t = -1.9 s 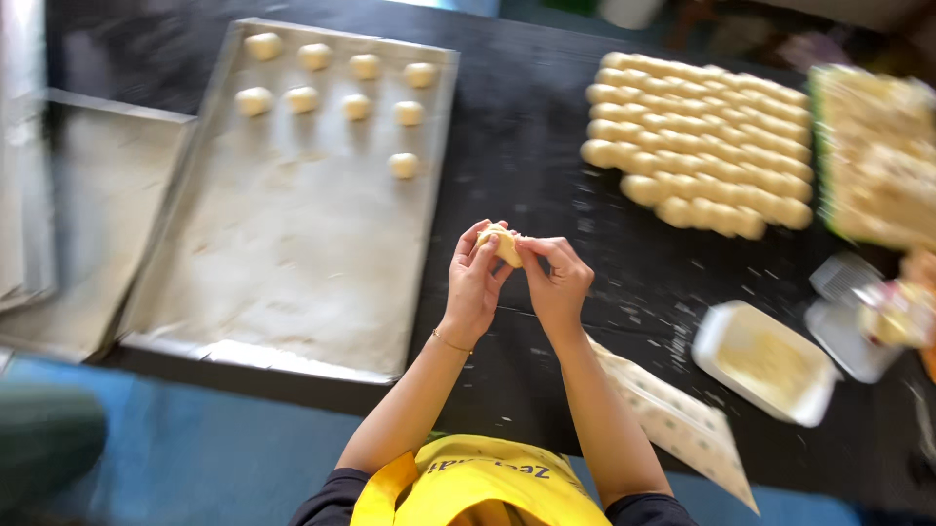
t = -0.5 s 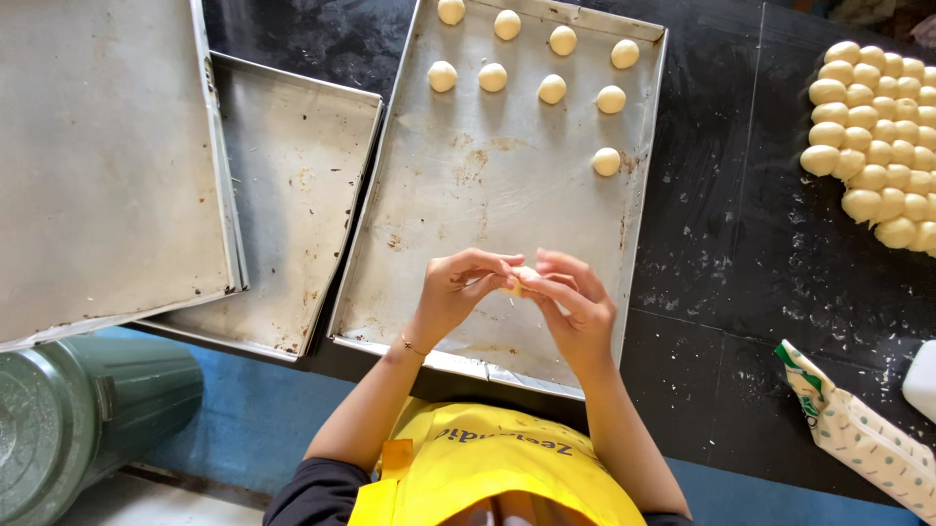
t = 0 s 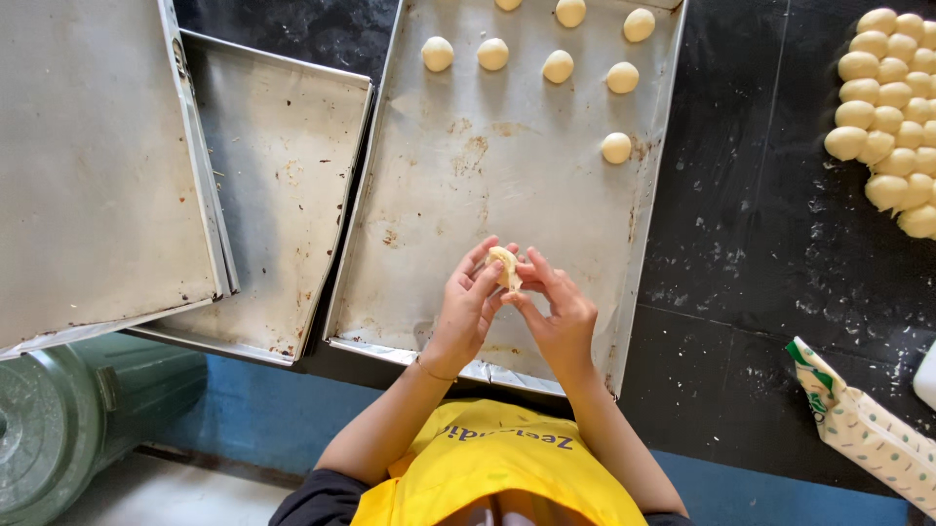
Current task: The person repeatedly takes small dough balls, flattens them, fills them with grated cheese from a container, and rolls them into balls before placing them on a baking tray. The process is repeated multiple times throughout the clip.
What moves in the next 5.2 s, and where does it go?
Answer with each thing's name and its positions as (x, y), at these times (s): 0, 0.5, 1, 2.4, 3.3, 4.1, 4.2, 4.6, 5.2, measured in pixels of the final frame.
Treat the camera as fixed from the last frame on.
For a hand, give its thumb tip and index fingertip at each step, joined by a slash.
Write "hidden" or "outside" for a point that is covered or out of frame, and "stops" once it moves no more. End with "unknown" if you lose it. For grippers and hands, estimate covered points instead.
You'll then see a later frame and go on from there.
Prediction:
small dough ball: (503, 267) (498, 296) (502, 281) (507, 274) (515, 289) (504, 291) (503, 294) (504, 303) (501, 326)
left hand: (501, 266)/(494, 240) (497, 298)/(492, 238) (489, 292)/(496, 264) (502, 268)/(504, 253) (500, 296)/(498, 274) (500, 305)/(502, 267) (496, 304)/(502, 270) (499, 309)/(507, 273) (504, 324)/(518, 295)
right hand: (510, 289)/(528, 253) (505, 298)/(492, 293) (510, 291)/(496, 293) (514, 290)/(511, 279) (526, 287)/(518, 289) (517, 299)/(508, 295) (516, 306)/(507, 300) (519, 304)/(504, 310) (509, 329)/(506, 339)

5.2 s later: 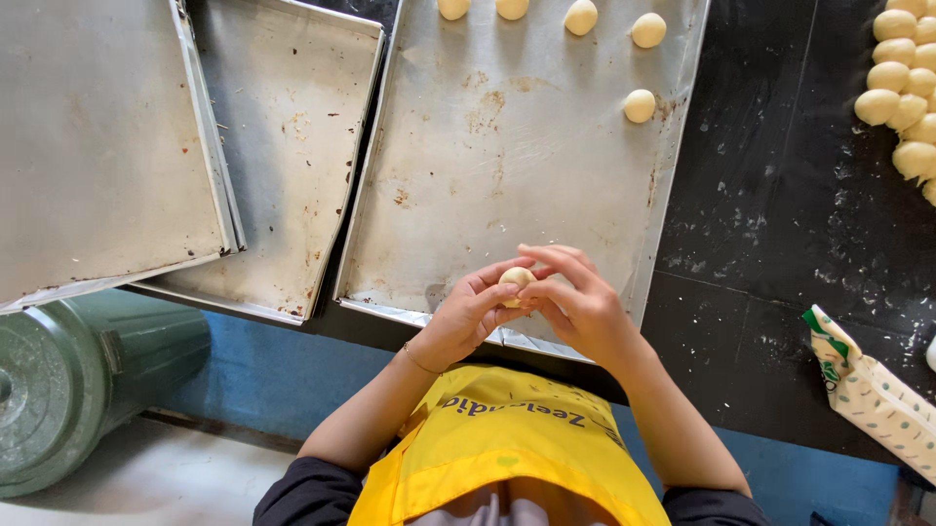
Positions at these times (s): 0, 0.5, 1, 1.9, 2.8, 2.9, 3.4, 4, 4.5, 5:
small dough ball: (516, 285) (514, 285) (507, 298) (518, 279) (527, 170) (548, 115) (564, 89) stops
small dough ball: (913, 159) (913, 159) (913, 159) (913, 159) (913, 159) (913, 159) (913, 159) (913, 159) (914, 141) (811, 370)
left hand: (519, 284)/(532, 255) (500, 275)/(502, 263) (508, 296)/(498, 224) (500, 271)/(523, 246) (529, 166)/(524, 142) (551, 123)/(549, 92) (574, 121)/(585, 74) (546, 217)/(568, 187) (606, 314)/(603, 285) (801, 373)/(790, 352)
right hand: (526, 285)/(524, 296) (527, 281)/(514, 277) (519, 298)/(514, 307) (529, 274)/(516, 277) (572, 279)/(571, 235) (592, 281)/(629, 238) (689, 331)/(775, 323) (901, 184)/outside (900, 148)/(919, 139) (793, 379)/(814, 347)

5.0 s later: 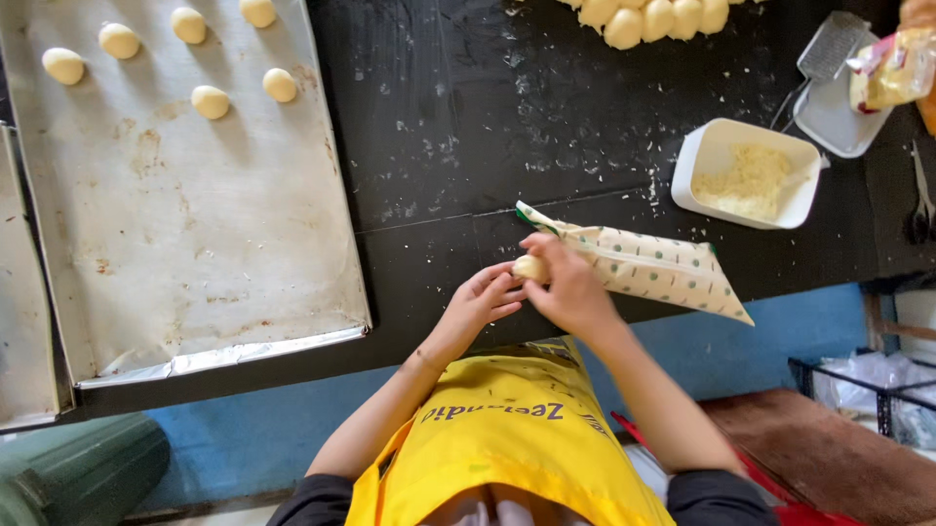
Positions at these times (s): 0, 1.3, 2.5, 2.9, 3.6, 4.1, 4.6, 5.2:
small dough ball: (529, 269) (505, 268) (509, 270) (556, 255) (675, 224) (549, 252) (509, 231) (530, 224)
white piping bag with green dots: (643, 267) (643, 267) (643, 267) (643, 267) (643, 267) (620, 262) (626, 262) (628, 262)
left hand: (509, 277)/(513, 258) (481, 264)/(481, 240) (488, 270)/(494, 261) (524, 235)/(538, 232) (649, 238)/(639, 212) (536, 268)/(533, 240) (499, 241)/(486, 222) (519, 230)/(513, 209)
right hand: (528, 282)/(526, 245) (518, 218)/(511, 224) (504, 296)/(549, 256) (569, 280)/(598, 242) (714, 250)/(741, 182) (609, 254)/(601, 199) (569, 245)/(559, 230) (561, 235)/(554, 231)

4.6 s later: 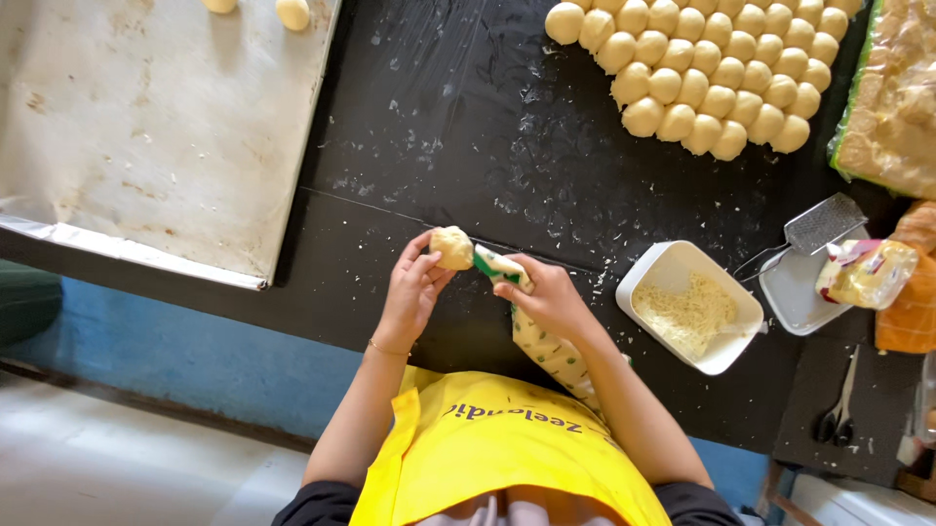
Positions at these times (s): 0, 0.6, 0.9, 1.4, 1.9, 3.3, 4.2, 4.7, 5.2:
small dough ball: (450, 248) (470, 251) (463, 250) (426, 207) (513, 224) (688, 291) (708, 287) (696, 281) (682, 291)
white piping bag with green dots: (548, 329) (550, 329) (549, 331) (563, 343) stops
left hand: (435, 254)/(434, 230) (456, 252)/(461, 229) (448, 252)/(452, 231) (412, 232)/(401, 186) (497, 236)/(492, 208) (659, 292)/(673, 262) (683, 293)/(692, 262) (687, 290)/(679, 254) (674, 291)/(679, 275)
right hand: (495, 288)/(493, 270) (493, 276)/(488, 269) (495, 278)/(490, 274) (654, 294)/(646, 276) (633, 278)/(639, 275) (708, 298)/(706, 298) (724, 313)/(758, 278) (713, 293)/(713, 284) (699, 294)/(709, 286)

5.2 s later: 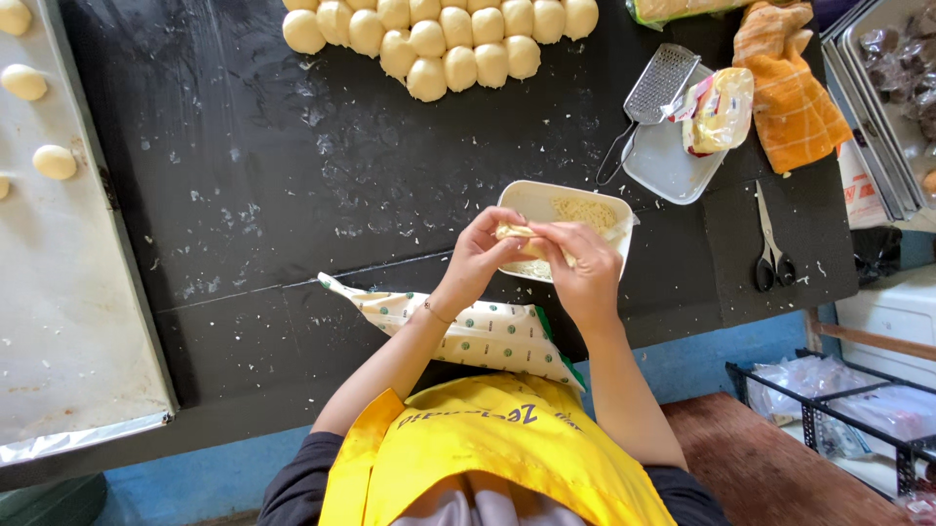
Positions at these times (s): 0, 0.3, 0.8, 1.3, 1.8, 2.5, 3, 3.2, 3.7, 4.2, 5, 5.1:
small dough ball: (521, 238) (519, 239) (514, 231) (528, 255) (518, 270) (504, 252) (501, 280) (492, 287) (507, 273) (490, 283) (495, 274) (498, 277)
left hand: (523, 238)/(521, 221) (526, 243)/(508, 210) (508, 236)/(492, 218) (535, 289)/(533, 234) (518, 259)/(516, 246) (499, 246)/(475, 218) (500, 287)/(485, 238) (492, 294)/(469, 232) (492, 278)/(497, 246) (496, 286)/(487, 236) (481, 265)/(484, 243) (481, 264)/(488, 244)
right hand: (529, 236)/(530, 226) (532, 228)/(527, 230) (527, 263)/(541, 206) (531, 268)/(545, 240) (522, 265)/(524, 260) (507, 266)/(510, 249) (497, 299)/(496, 271) (494, 295)/(496, 287) (513, 285)/(507, 248) (501, 295)/(490, 273) (496, 286)/(496, 267) (502, 280)/(497, 274)

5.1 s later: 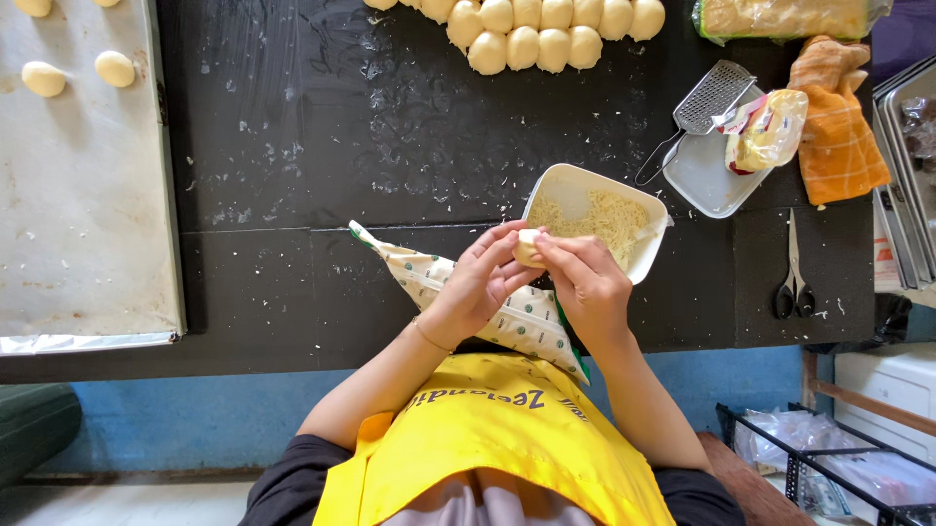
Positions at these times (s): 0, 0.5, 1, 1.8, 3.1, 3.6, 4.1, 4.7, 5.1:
small dough ball: (531, 248) (518, 257) (512, 279) (491, 278) (160, 308) (91, 281) (24, 260) (23, 252) (22, 264)
left hand: (516, 234)/(524, 220) (526, 263)/(511, 214) (497, 269)/(497, 226) (478, 274)/(493, 237) (153, 300)/(193, 253) (87, 275)/(126, 256) (22, 256)/(53, 219) (37, 249)/(79, 215) (40, 263)/(88, 230)
right hand: (537, 250)/(534, 241) (528, 269)/(528, 266) (521, 271)/(514, 279) (501, 272)/(488, 276) (139, 302)/(131, 316) (72, 263)/(51, 282) (10, 254)/outside outside outside

